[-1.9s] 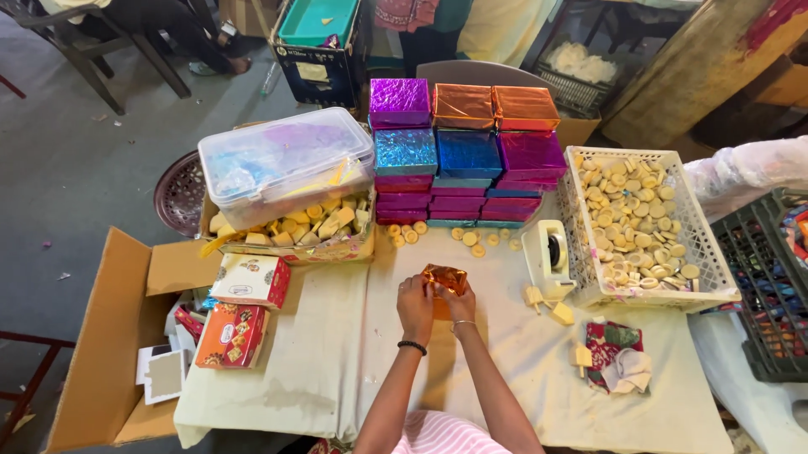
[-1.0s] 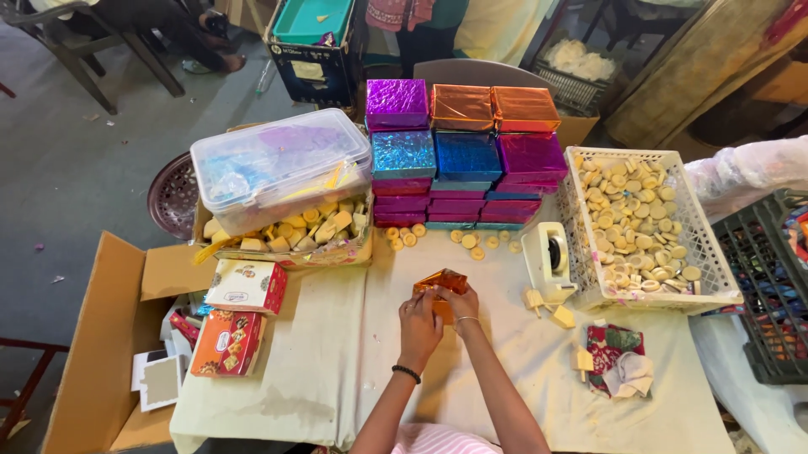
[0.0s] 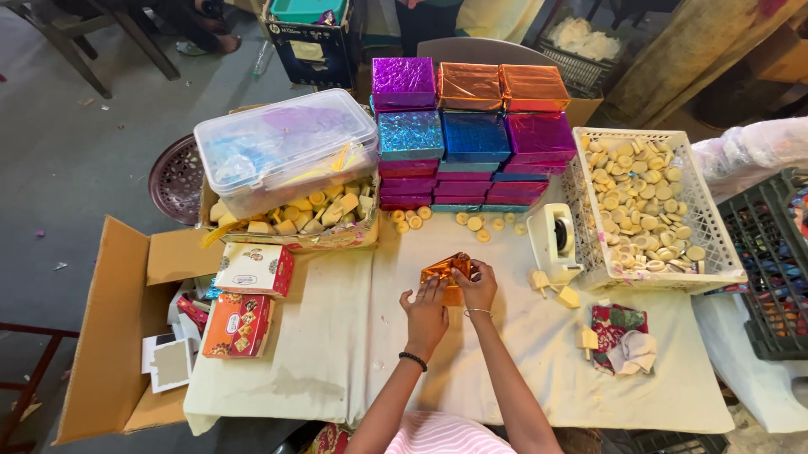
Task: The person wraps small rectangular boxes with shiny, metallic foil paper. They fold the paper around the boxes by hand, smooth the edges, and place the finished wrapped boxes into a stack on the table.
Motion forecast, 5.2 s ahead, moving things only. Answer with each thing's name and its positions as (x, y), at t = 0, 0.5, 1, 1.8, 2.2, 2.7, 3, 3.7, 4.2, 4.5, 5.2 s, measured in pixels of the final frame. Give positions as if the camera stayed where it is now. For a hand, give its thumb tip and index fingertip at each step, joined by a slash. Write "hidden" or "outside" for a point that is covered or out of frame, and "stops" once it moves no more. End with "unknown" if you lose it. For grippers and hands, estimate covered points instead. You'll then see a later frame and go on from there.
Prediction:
orange foil-wrapped box: (448, 276) (442, 276) (441, 279) (440, 288) (439, 294) (440, 292) (441, 292) (440, 291) (446, 292) (444, 286) (443, 283)
left hand: (443, 308)/(443, 281) (441, 303)/(440, 278) (434, 297)/(437, 281) (434, 274)/(435, 277) (431, 278)/(425, 269) (431, 277)/(432, 272) (433, 279)/(434, 274) (438, 286)/(436, 275) (440, 285)/(439, 279) (438, 288)/(441, 280) (431, 290)/(438, 284)
right hand: (453, 268)/(470, 262) (452, 282)/(457, 275) (459, 271)/(457, 261) (455, 267)/(446, 271) (449, 274)/(446, 274) (451, 279)/(451, 271) (457, 277)/(456, 273) (450, 281)/(448, 277) (452, 288)/(451, 281) (454, 288)/(453, 280) (567, 256)/(568, 252)

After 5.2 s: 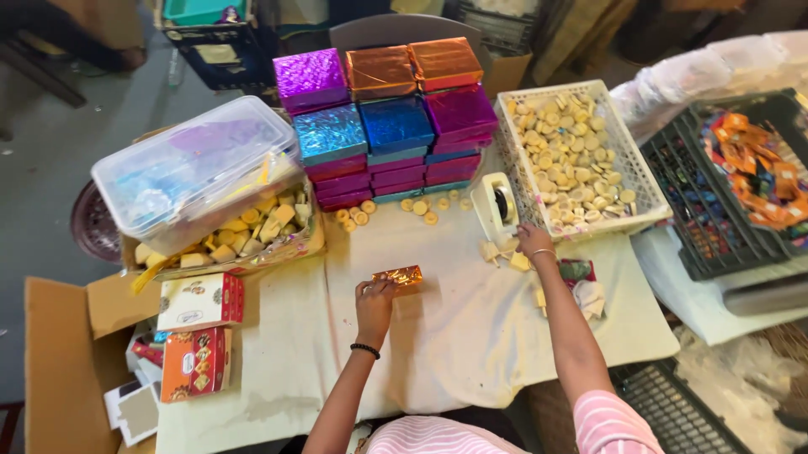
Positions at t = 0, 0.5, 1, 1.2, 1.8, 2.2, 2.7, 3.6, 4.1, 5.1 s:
orange foil-wrapped box: (399, 280) (396, 279) (397, 276) (397, 277) (394, 284) (391, 282) (392, 285) (386, 286) (381, 295) (310, 112)
left hand: (388, 289)/(394, 282) (388, 283)/(391, 280) (384, 281)/(392, 276) (384, 284)/(393, 279) (378, 293)/(380, 273) (374, 293)/(379, 275) (377, 289)/(381, 277) (194, 334)/(118, 389) (396, 334)/(406, 333) (370, 375)/(377, 365)
right hand: (518, 226)/(518, 222) (510, 240)/(511, 243) (456, 287)/(456, 283) (418, 288)/(422, 261) (394, 285)/(421, 254) (396, 280)/(410, 265) (395, 283)/(407, 267) (404, 297)/(406, 271) (403, 307)/(402, 282) (347, 203)/(350, 165)

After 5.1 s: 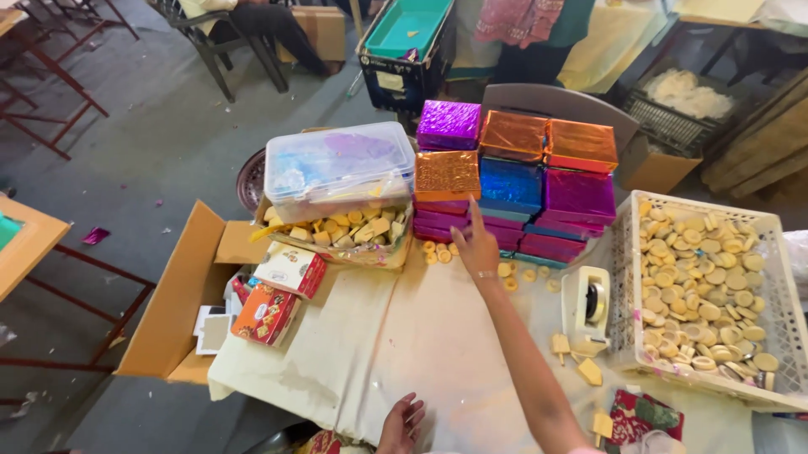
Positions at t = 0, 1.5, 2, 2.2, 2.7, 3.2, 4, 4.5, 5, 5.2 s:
clear plastic container lid: (340, 161) (340, 113) (365, 137) (378, 144) (379, 138) (386, 142) (370, 153) (362, 152) stops
orange and silver foil sheet: hidden hidden hidden hidden hidden hidden (387, 198) (432, 298) (465, 339) (470, 335)
left hand: (404, 400)/(413, 394) (360, 138)/(361, 119) (379, 172)/(383, 152) (385, 170)/(384, 155) (382, 159)/(382, 152) (388, 169)/(388, 158) (377, 165)/(372, 149) (387, 225)/(383, 206) (444, 327)/(444, 329) (463, 338)/(461, 339)
right hand: (450, 234)/(468, 201) (445, 285)/(444, 284) (393, 164)/(387, 157) (393, 165)/(395, 152) (407, 159)/(409, 154) (396, 165)/(397, 155) (422, 223)/(418, 214) (470, 312)/(469, 305) (497, 348)/(495, 338) (489, 347)/(492, 339)

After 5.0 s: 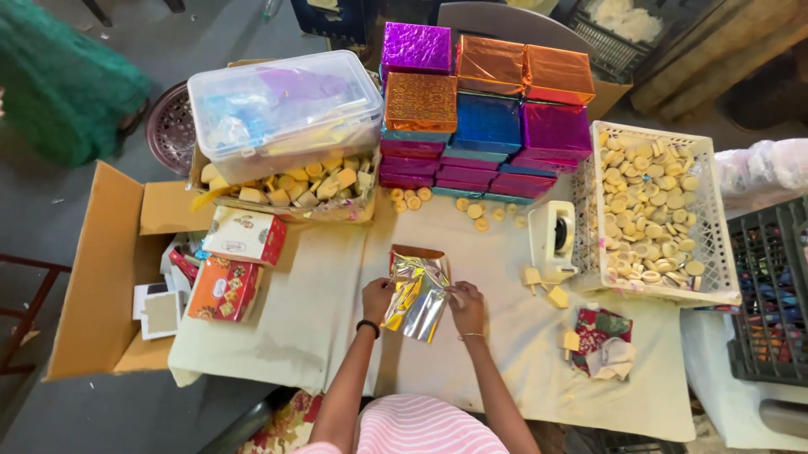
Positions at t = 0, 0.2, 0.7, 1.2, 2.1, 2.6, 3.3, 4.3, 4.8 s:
orange and silver foil sheet: (418, 293) (423, 290) (421, 315) (420, 296) (418, 288) (442, 284) (431, 290) (424, 284) (427, 275)
left hand: (395, 283)/(395, 285) (417, 293)/(415, 293) (446, 320)/(428, 318) (389, 291)/(386, 282) (484, 315)/(475, 286) (429, 291)/(425, 269) (438, 292)/(433, 271) (437, 330)/(433, 307) (461, 316)/(444, 291)
right hand: (450, 297)/(447, 287) (443, 298)/(445, 290) (446, 297)/(442, 296) (460, 290)/(457, 287) (475, 283)/(470, 282) (504, 285)/(510, 282) (469, 294)/(478, 274) (446, 292)/(454, 265) (455, 304)/(467, 277)

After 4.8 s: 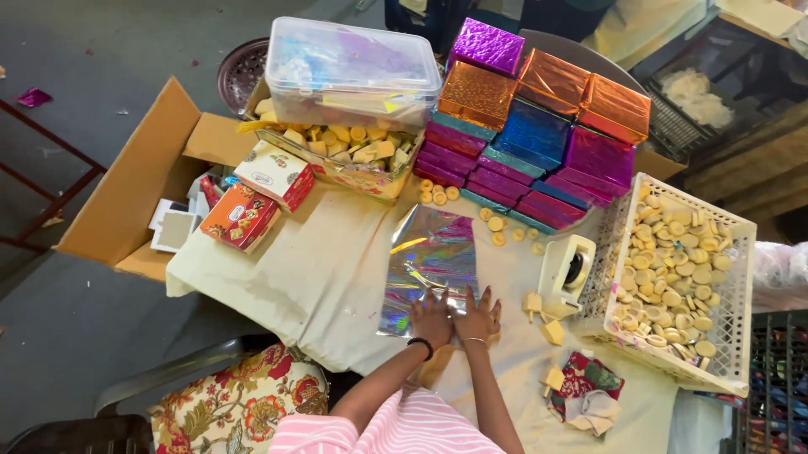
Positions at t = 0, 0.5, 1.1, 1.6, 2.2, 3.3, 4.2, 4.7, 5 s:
orange and silver foil sheet: (432, 271) (427, 287) (433, 289) (423, 287) (430, 294) (423, 276) (431, 286) stops
red-orange printed box with white underside: (241, 217) (241, 217) (241, 217) (241, 217) (241, 217) (241, 217) (241, 217) (242, 210) (251, 234)
left hand: (451, 319)/(443, 291) (377, 331)/(368, 303) (392, 320)/(392, 296) (411, 287)/(417, 269) (394, 248)/(392, 246) (389, 268)/(392, 244) (197, 256)/(181, 244) (258, 243)/(228, 203) (267, 266)/(233, 228)
right hand: (450, 309)/(469, 286) (459, 312)/(469, 282) (465, 294)/(468, 274) (443, 299)/(455, 278) (448, 305)/(457, 281) (457, 293)/(465, 270) (461, 296)/(470, 271) stops

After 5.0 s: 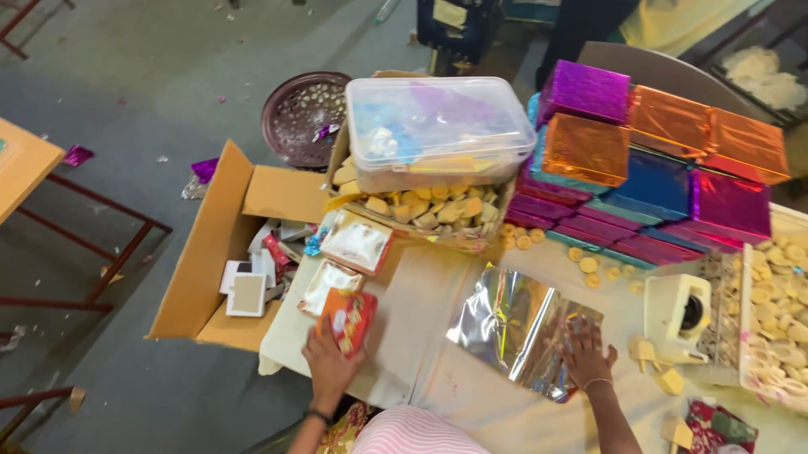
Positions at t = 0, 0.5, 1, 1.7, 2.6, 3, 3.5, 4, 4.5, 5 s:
orange and silver foil sheet: (524, 332) (530, 319) (532, 335) (545, 332) (527, 308) (524, 325) (524, 311) (517, 319) (521, 315) (533, 297)
red-orange printed box with white underside: (347, 320) (552, 375) (579, 345) (543, 338) (532, 323) (532, 323) (542, 323) (524, 318) (527, 314) (534, 314)
left hand: (365, 350)/(326, 315) (542, 406)/(527, 353) (584, 416)/(545, 357) (554, 417)/(548, 392) (488, 269)/(477, 241) (489, 280)/(489, 273) (512, 271)/(509, 261) (504, 258)/(501, 260) (508, 256)/(504, 254) (537, 318)/(539, 295)
right hand: (561, 347)/(568, 319) (559, 362)/(578, 342) (574, 365)/(584, 350) (535, 367)/(534, 336) (565, 362)/(572, 360) (572, 375)/(576, 374) (552, 355)/(556, 321) (532, 356)/(508, 303) (529, 352)/(510, 301) (531, 374)/(532, 362)

